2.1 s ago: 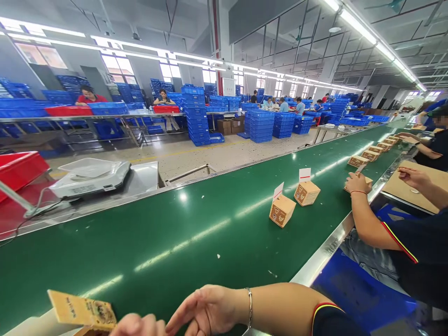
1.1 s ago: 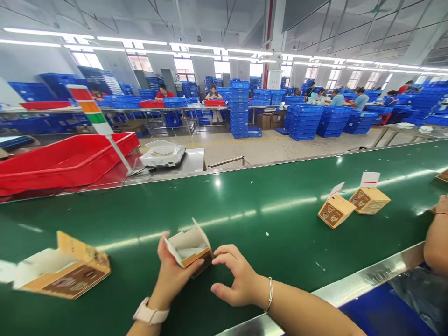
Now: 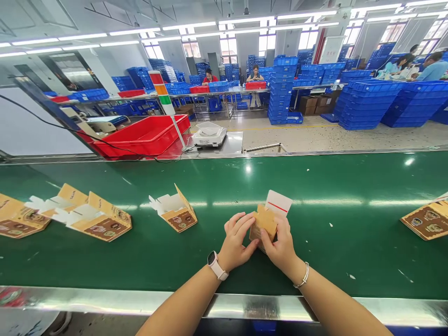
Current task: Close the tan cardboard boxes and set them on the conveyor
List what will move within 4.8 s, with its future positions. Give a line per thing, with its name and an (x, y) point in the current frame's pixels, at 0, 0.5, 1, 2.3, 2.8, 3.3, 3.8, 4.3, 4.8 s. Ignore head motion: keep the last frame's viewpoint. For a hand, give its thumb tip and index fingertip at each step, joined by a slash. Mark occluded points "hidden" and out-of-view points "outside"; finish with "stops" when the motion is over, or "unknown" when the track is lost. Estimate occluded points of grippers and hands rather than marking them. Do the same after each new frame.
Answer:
tan cardboard box: (266, 225) (271, 231) (282, 234) (376, 241) stops
tan cardboard box: (179, 215) (179, 215) (179, 215) (248, 223) (268, 224) (276, 225) (285, 222) (412, 231) (412, 231)
tan cardboard box: (104, 222) (104, 222) (104, 222) (104, 222) (104, 222) (104, 222) (104, 222) (104, 222) (246, 229)
left hand: (254, 238)/(255, 220) (261, 232)/(259, 234) (273, 235)/(278, 231) (242, 218)/(246, 211) (260, 217)/(256, 212) (271, 218)/(267, 210) (280, 207)/(276, 203) (198, 213)/(178, 203) (243, 232)/(243, 227)
right hand: (264, 230)/(265, 225) (274, 222)/(282, 227) unknown

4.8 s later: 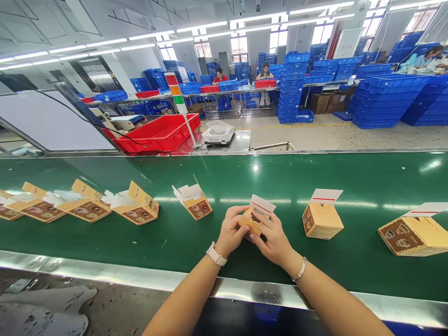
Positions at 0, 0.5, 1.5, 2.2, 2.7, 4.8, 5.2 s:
tan cardboard box: (253, 222) (263, 221) (407, 232) stops
tan cardboard box: (197, 203) (197, 203) (257, 209) (274, 216) (280, 217) (420, 227) (420, 227)
tan cardboard box: (86, 204) (86, 204) (86, 204) (86, 204) (86, 204) (86, 204) (193, 210)
left hand: (250, 226)/(250, 222) (259, 217)/(253, 205) (256, 221)/(241, 198) (267, 211)/(260, 203) (268, 205)/(265, 201) (239, 200)/(230, 194) (195, 204)/(176, 194)
right hand: (253, 234)/(245, 225) (266, 218)/(275, 210) (258, 244)/(256, 218) (272, 216)/(281, 214) (285, 208)/(296, 203) (287, 219)/(305, 212) (264, 243)/(272, 236)

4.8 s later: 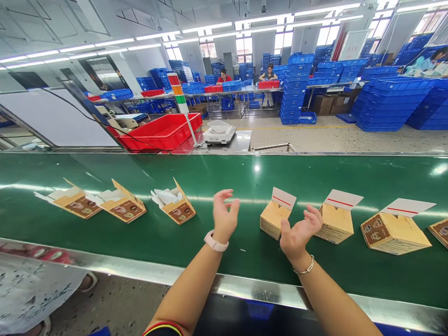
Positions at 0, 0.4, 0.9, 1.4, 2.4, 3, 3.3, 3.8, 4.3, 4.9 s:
tan cardboard box: (178, 207) (192, 207) (242, 220) (262, 222) (406, 236) stops
tan cardboard box: (125, 206) (125, 206) (125, 206) (125, 206) (125, 206) (243, 223) (252, 224) (262, 223) (278, 225) (337, 234)
tan cardboard box: (79, 203) (79, 203) (79, 203) (79, 203) (79, 203) (79, 203) (79, 203) (79, 203) (79, 203) (185, 207)
left hand: (237, 199)/(228, 193) (194, 202)/(176, 191) (254, 232)/(241, 211) (256, 223)/(260, 220) unknown
right hand: (284, 219)/(302, 213) (259, 242)/(267, 235) (243, 238)/(243, 215) (261, 219)/(262, 221) (310, 231)/(328, 227) (248, 245)/(246, 219) (257, 227)/(252, 233) (265, 218)/(270, 210) (286, 205)/(292, 200) (259, 239)/(258, 232)

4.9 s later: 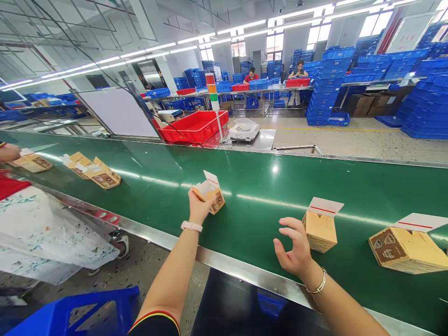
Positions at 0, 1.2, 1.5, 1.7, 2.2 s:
tan cardboard box: (211, 197) (275, 224) (284, 228) (290, 229) (307, 231)
left hand: (217, 197)/(201, 188) (273, 223)/(270, 218) (282, 225)/(277, 210) (289, 226)/(285, 212) (268, 210)/(266, 206)
right hand: (278, 240)/(277, 232) (281, 218)/(282, 219) (289, 223)/(294, 209) (293, 223)/(295, 209) (326, 229)/(337, 226)

